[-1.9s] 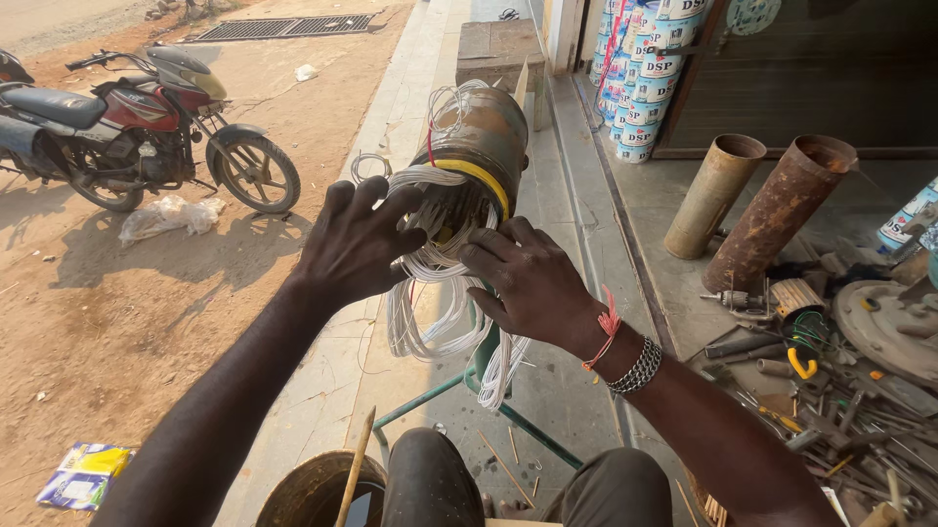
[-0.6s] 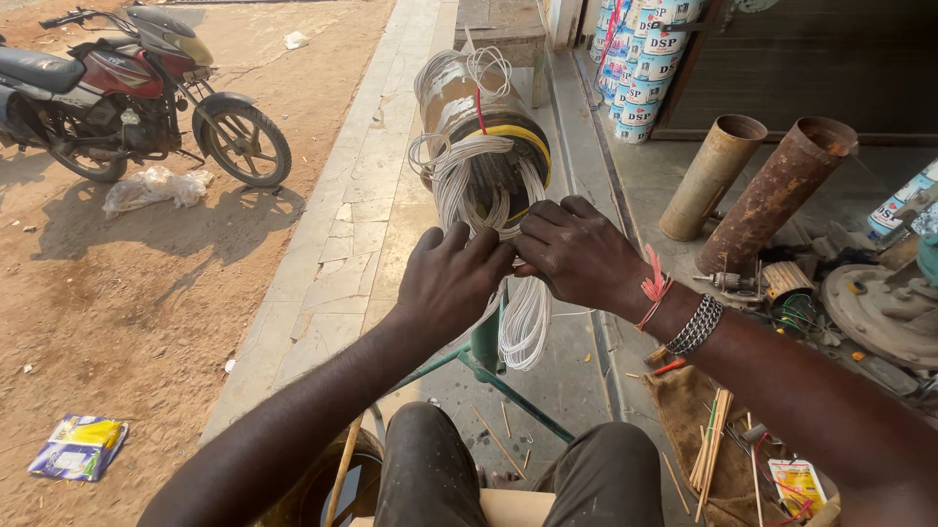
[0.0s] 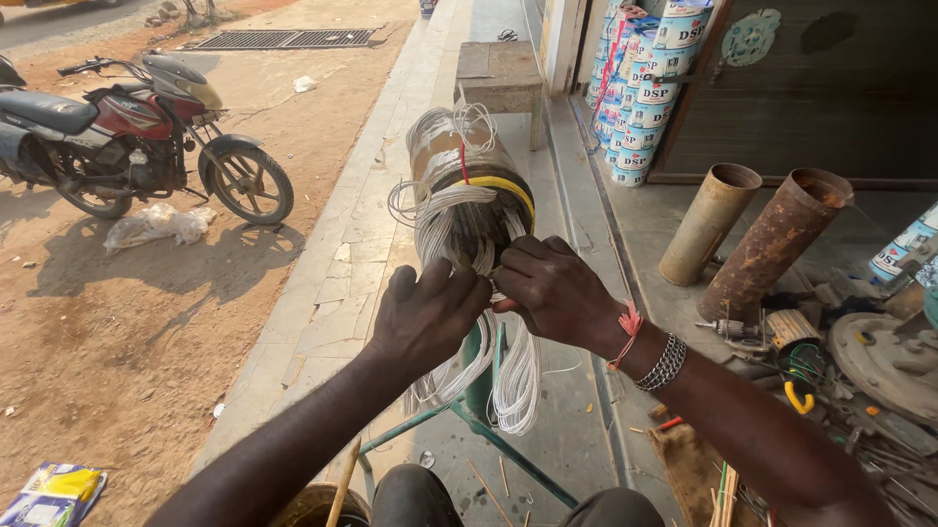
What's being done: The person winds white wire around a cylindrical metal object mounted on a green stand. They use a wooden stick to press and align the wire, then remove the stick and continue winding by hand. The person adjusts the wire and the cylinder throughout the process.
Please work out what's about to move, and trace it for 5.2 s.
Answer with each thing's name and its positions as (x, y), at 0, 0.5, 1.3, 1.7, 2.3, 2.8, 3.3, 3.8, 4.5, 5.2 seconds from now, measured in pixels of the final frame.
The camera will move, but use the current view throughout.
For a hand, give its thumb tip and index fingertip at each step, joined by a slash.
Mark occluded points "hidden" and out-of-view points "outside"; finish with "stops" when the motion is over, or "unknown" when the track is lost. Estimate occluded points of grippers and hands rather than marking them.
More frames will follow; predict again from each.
rusty metal cylinder (motor stator): (466, 173) (448, 186) (464, 176) (430, 170) (444, 170) (431, 169) (429, 173) (453, 171) (457, 173) (431, 189)
white wire coils: (472, 278) (539, 271) (443, 243) (477, 237) (510, 235) (512, 230) (529, 236) (480, 234) (486, 237) (496, 255)
cream insulation paper strip: hidden (512, 371) (512, 371) (512, 371) (512, 371) (512, 371) (512, 371) (512, 371) (512, 371) (527, 423)
left hand: (471, 305)/(475, 289) (501, 368)/(529, 338) (352, 269)/(335, 213) (431, 305)/(461, 248) (466, 274)/(481, 246) (450, 242)/(480, 221) (556, 179)/(545, 178) (422, 289)/(454, 264) (413, 258)/(436, 250) (486, 300)/(480, 286)
right hand: (492, 310)/(505, 286) (601, 243)/(589, 225) (469, 293)/(472, 192) (508, 264)/(475, 241) (531, 247)/(510, 242) (540, 261)/(512, 248) (536, 263)/(526, 268) (500, 276)/(471, 255) (504, 266)/(502, 261) (485, 345)/(528, 338)

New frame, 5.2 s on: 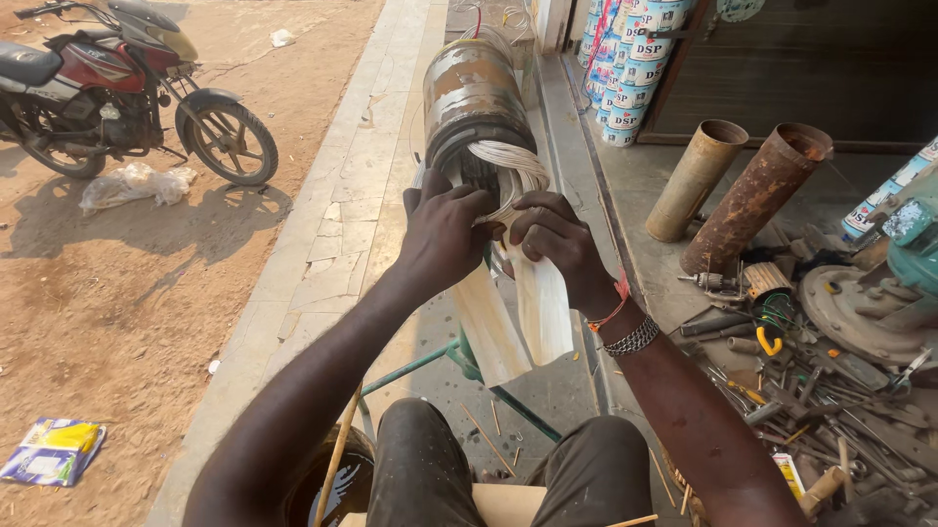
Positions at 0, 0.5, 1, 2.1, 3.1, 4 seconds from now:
rusty metal cylinder (motor stator): (476, 110) (476, 110) (476, 110) (476, 110) hidden (463, 147)
white wire coils: (509, 179) (524, 168) (507, 162) (507, 162) hidden (518, 180)
cream insulation paper strip: (488, 322) (488, 322) (490, 290) (311, 393) outside hidden
cream insulation paper strip: (542, 305) (577, 311) (666, 238) (359, 367) outside hidden
thin wooden stick: hidden hidden hidden hidden outside (654, 251)
left hand: (498, 226)/(492, 214) (520, 216)/(516, 213) (547, 299)/(514, 277) (392, 441)/(320, 346) outside (480, 181)/(456, 116)
right hand: (500, 260)/(538, 254) (558, 313)/(559, 317) (627, 233)/(614, 208) (354, 399)/(347, 338) outside (622, 327)/(625, 310)

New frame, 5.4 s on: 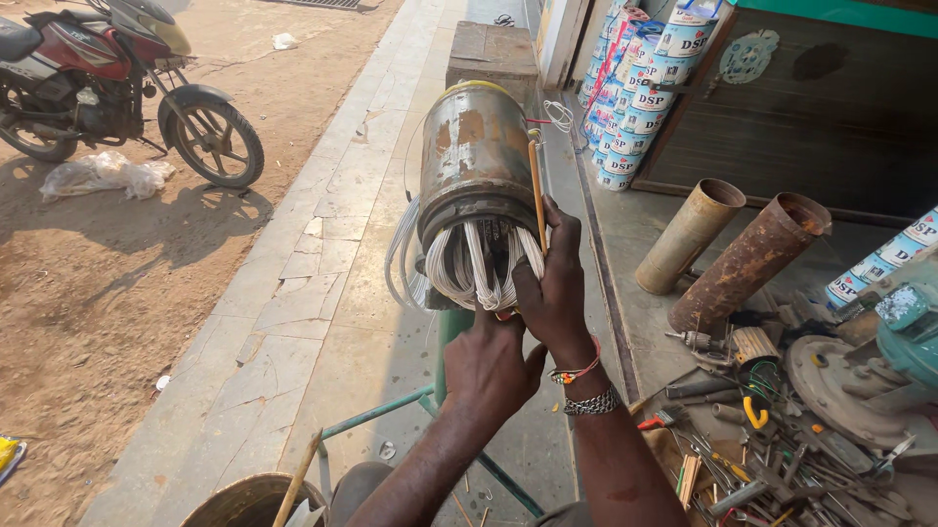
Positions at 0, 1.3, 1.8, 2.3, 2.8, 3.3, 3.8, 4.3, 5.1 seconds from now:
rusty metal cylinder (motor stator): (476, 168) (460, 174) (448, 174) (445, 166) (458, 201) (460, 185) (485, 186) (478, 184) (500, 188)
white wire coils: (484, 266) (499, 270) (511, 272) (501, 258) (501, 289) (512, 262) (515, 270) (528, 276) (536, 256)
thin wooden stick: (538, 198) (612, 348) (593, 338) (567, 333) (556, 435) (566, 393) (541, 388) (554, 389) (584, 387)
left hand: (542, 354)/(520, 322) (534, 339)/(513, 340) (526, 340)/(514, 325) (523, 339)/(515, 306) (527, 389)/(520, 342) (516, 270)/(418, 202) (491, 293)/(432, 209) (523, 284)/(537, 222) (559, 342)/(562, 324)
right hand: (527, 260)/(549, 197) (538, 302)/(533, 288) (556, 302)/(523, 285) (540, 297)/(513, 289) (524, 360)/(510, 344) (528, 333)/(528, 326) (518, 337)/(528, 345) outside outside

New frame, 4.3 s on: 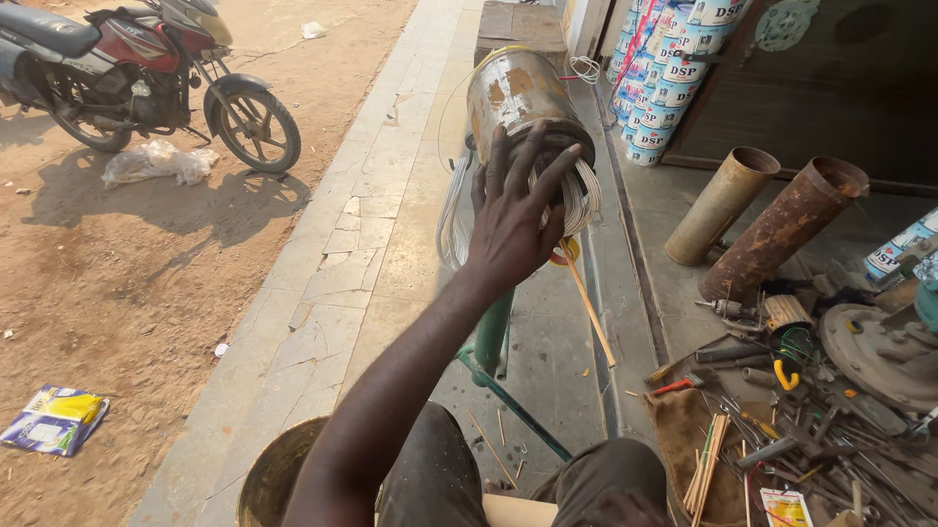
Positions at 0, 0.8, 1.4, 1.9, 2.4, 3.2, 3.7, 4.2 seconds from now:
rusty metal cylinder (motor stator): (525, 110) (530, 112) (539, 111) (549, 119) (548, 118) (543, 115) stops
thin wooden stick: (586, 300) (613, 298) (592, 295) (591, 299) (587, 291) (575, 279) (576, 268) (568, 275)
thick wooden mallet rod: hidden (713, 471) (650, 420) (657, 464) (662, 487) (669, 476) (623, 433) (592, 351)
left hand: (559, 212)/(573, 151) (591, 264)/(593, 248) (581, 259)/(586, 250) (578, 259)/(580, 251) (578, 257)/(579, 250) (570, 256)/(575, 246) stops
right hand: (584, 478)/(579, 441) (666, 483)/(669, 466) (622, 416)/(648, 387) (623, 427)/(649, 393) (619, 429)/(647, 393) (617, 407)/(643, 380) (595, 380)/(619, 356) (582, 352)/(607, 324)

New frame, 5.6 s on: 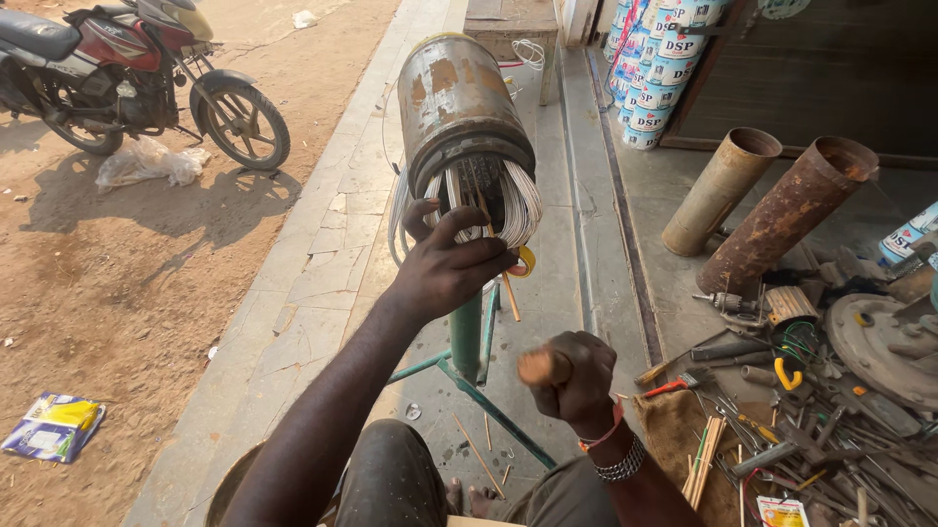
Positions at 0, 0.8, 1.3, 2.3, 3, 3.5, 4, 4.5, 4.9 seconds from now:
white wire coils: (487, 202) (489, 209) (491, 203) (498, 201) (493, 194) (495, 199) (499, 201) (511, 201) (503, 194)
thin wooden stick: (506, 281) (503, 277) (510, 270) (515, 273) hidden hidden (514, 237) stops
thick wooden mallet rod: (545, 369) (559, 352) (538, 370) (547, 365) (520, 303) (536, 309) hidden hidden hidden
left hand: (503, 265)/(513, 257) (507, 257)/(508, 211) (510, 257)/(511, 213) (510, 250)/(509, 203) (513, 253)/(510, 196) (513, 250)/(513, 201) (505, 237)/(441, 149) (489, 224)/(424, 140) (487, 222)/(425, 140)
right hand: (527, 370)/(550, 343) (525, 339)/(551, 319) (536, 341)/(552, 321) (540, 345)/(546, 322) (527, 329)/(535, 308) (534, 333)/(534, 317) outside (550, 332)/(558, 299) (515, 239)/(513, 216)

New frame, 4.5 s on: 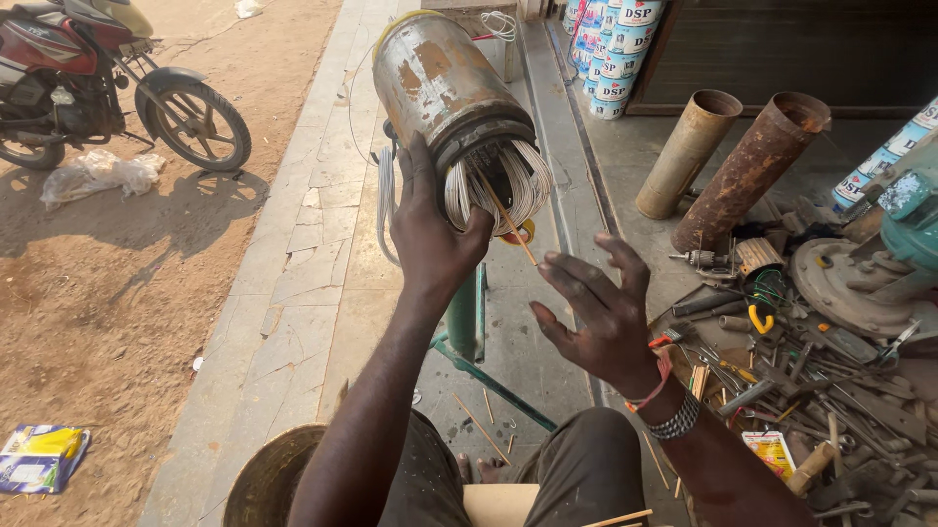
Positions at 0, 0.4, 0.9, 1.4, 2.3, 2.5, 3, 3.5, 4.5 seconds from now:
white wire coils: (498, 187) (491, 181) (489, 190) (486, 192) (493, 221) (476, 193) (495, 194) (480, 194) (487, 185)
thin wooden stick: (510, 222) (510, 222) (513, 207) (513, 210) (545, 220) (523, 179) hidden hidden (534, 149)
left hand: (479, 211)/(410, 135) (477, 210)/(411, 134) (479, 215)/(407, 140) (479, 219)/(404, 146) (545, 159)/(525, 155) (444, 147)/(475, 127) (467, 227)/(431, 150) (461, 235)/(407, 183) (505, 266)/(482, 212)
right hand: (545, 309)/(551, 277) (505, 224)/(501, 202) (498, 204)/(504, 175) (494, 205)/(499, 194) (511, 213)/(536, 172) (508, 182)/(504, 124) (512, 174)/(527, 123) (490, 176)/(456, 143) (497, 165)/(488, 143)

